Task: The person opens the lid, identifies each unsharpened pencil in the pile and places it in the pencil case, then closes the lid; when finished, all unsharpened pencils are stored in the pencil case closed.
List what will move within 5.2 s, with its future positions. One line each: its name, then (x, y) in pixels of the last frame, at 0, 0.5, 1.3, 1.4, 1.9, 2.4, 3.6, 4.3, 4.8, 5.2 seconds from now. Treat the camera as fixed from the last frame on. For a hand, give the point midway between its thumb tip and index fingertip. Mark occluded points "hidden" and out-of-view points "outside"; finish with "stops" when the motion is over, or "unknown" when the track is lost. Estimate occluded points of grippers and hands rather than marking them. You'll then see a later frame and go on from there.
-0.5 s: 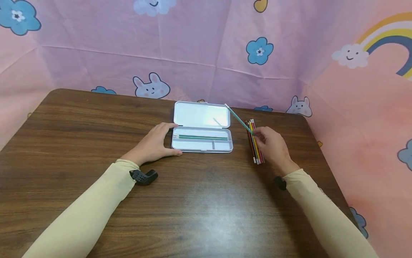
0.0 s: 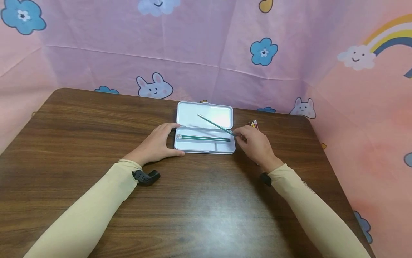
green pencil: (218, 126) (205, 131) (202, 134) stops
red striped pencil: (257, 125) (257, 125) (257, 125) (257, 125) (257, 125) (257, 125) (257, 125) (270, 144) stops
right hand: (229, 137) (218, 136) (213, 135) (212, 134) (211, 135) (211, 135) (256, 137) (256, 147) (260, 148) (264, 147)

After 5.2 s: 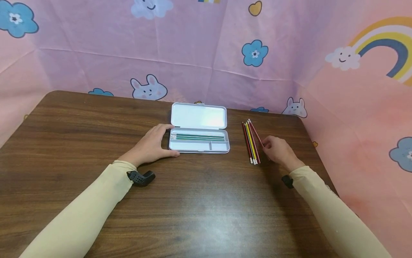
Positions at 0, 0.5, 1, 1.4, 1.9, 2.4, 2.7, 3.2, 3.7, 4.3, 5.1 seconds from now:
red striped pencil: (259, 139) (261, 138) (262, 139) (262, 135) (258, 124) (239, 121) (223, 124) (204, 129) (197, 132) stops
right hand: (257, 146) (261, 149) (261, 151) (261, 148) (257, 135) (242, 131) (232, 132) (212, 133) (205, 133) stops

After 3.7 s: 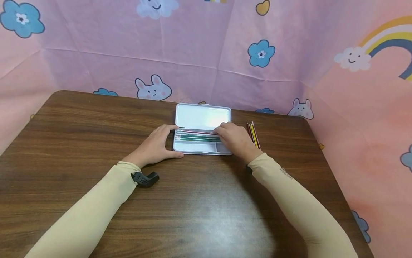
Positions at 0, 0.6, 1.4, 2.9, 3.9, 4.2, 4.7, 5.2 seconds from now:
red striped pencil: (256, 136) (256, 136) (256, 136) (256, 136) (261, 145) (263, 145) (268, 142) (256, 127)
right hand: (209, 134) (207, 133) (207, 134) (252, 144) (253, 149) (256, 149) (266, 147) (258, 137)

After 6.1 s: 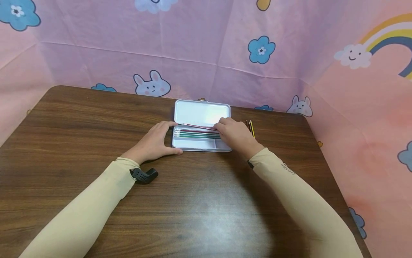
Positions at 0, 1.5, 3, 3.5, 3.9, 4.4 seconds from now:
left hand: (173, 136) (174, 136) (173, 132) (169, 122) (170, 124) (170, 125)
right hand: (211, 130) (204, 130) (224, 129) stops

